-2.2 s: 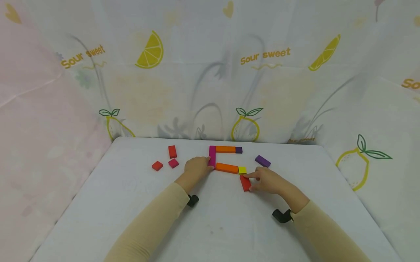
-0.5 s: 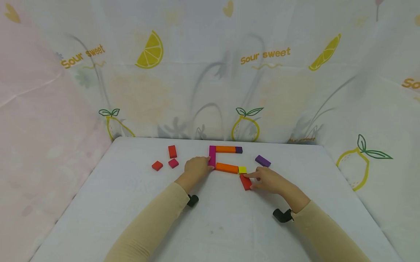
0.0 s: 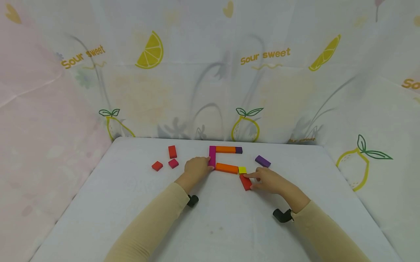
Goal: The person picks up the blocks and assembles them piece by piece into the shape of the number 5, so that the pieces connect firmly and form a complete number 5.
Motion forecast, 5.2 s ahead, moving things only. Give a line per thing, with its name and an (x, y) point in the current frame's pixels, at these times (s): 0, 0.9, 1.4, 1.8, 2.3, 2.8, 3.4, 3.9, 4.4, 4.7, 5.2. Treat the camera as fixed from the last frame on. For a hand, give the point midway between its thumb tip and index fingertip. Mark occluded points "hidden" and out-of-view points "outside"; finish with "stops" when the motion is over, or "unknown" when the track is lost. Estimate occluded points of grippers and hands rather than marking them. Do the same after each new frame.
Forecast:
red rectangular block: (173, 152) (173, 152) (173, 152) (172, 152) (172, 151) (173, 152) (175, 153) (181, 156) (190, 166) (194, 172) (202, 185)
purple rectangular block: (262, 162) (262, 162) (262, 162) (262, 162) (263, 162) (263, 162) (263, 162) (263, 165) (264, 169) (262, 172) (255, 181)
left hand: (208, 164) (208, 164) (199, 159) (180, 152) (171, 151) (169, 151) (172, 154) (178, 157) (187, 168) (191, 175) (199, 187)
right hand: (245, 183) (244, 183) (251, 173) (256, 163) (258, 159) (259, 161) (261, 165) (261, 167) (262, 172) (260, 175) (252, 183)

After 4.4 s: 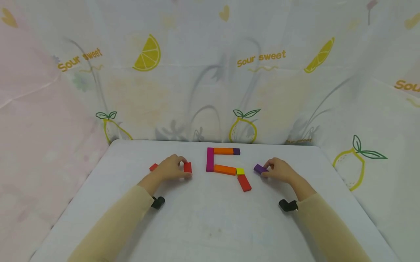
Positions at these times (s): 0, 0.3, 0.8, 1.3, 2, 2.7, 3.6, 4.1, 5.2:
red rectangular block: (188, 168) (192, 174) (200, 186) (205, 193) (209, 198) (213, 198) (213, 202) (213, 203) (222, 205)
purple rectangular block: (261, 170) (259, 173) (253, 182) (244, 191) (238, 199) (237, 198) (239, 198) (239, 198) (242, 198)
left hand: (185, 169) (189, 176) (197, 189) (202, 196) (207, 200) (211, 200) (208, 202) (206, 201) (214, 207)
right hand: (260, 173) (257, 176) (250, 184) (242, 193) (236, 201) (234, 199) (238, 197) (238, 199) (241, 204)

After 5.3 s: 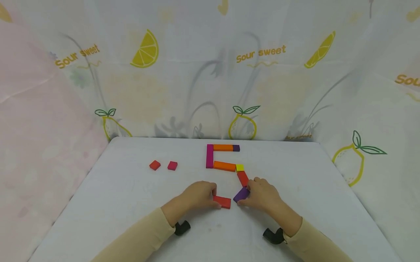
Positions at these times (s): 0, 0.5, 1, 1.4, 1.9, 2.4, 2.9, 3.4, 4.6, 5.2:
left hand: (214, 203) (215, 204) (215, 204) (216, 204) (216, 205) (216, 205) (216, 205) (216, 205) (197, 187) (177, 171)
right hand: (241, 200) (240, 200) (241, 200) (241, 200) (241, 200) (240, 200) (241, 200) (241, 200) (231, 196) (225, 202)

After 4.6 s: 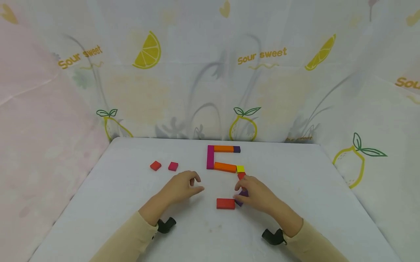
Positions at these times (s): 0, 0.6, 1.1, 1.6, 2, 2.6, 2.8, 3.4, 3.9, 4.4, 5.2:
pink square block: (173, 167) (173, 167) (173, 165) (173, 166) (174, 167) (181, 173) (185, 176) (196, 186) (205, 195) (209, 199) (211, 199)
left hand: (198, 188) (178, 172) (171, 165) (170, 166) (170, 167) (177, 174) (182, 177) (193, 187) (202, 197) (206, 201) (208, 203)
right hand: (232, 197) (225, 203) (225, 205) stops

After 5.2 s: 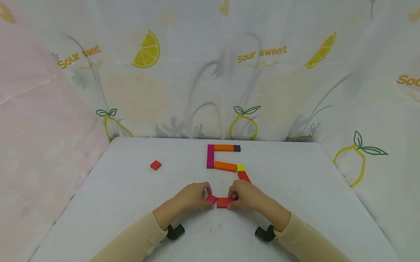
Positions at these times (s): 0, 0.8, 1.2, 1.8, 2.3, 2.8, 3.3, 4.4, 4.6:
left hand: (209, 202) (209, 202) (208, 201) (189, 177) (169, 167) (158, 164) (152, 165) (154, 168) (155, 169)

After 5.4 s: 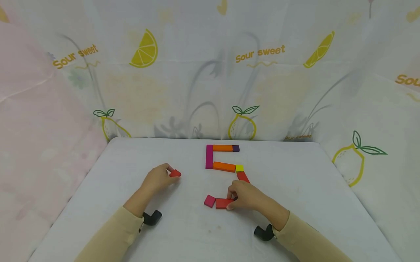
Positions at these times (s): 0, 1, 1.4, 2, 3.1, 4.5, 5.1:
red square block: (175, 174) (190, 185) (194, 188) (197, 190) (200, 192) stops
left hand: (171, 176) (187, 189) (190, 193) (194, 194) (198, 193) stops

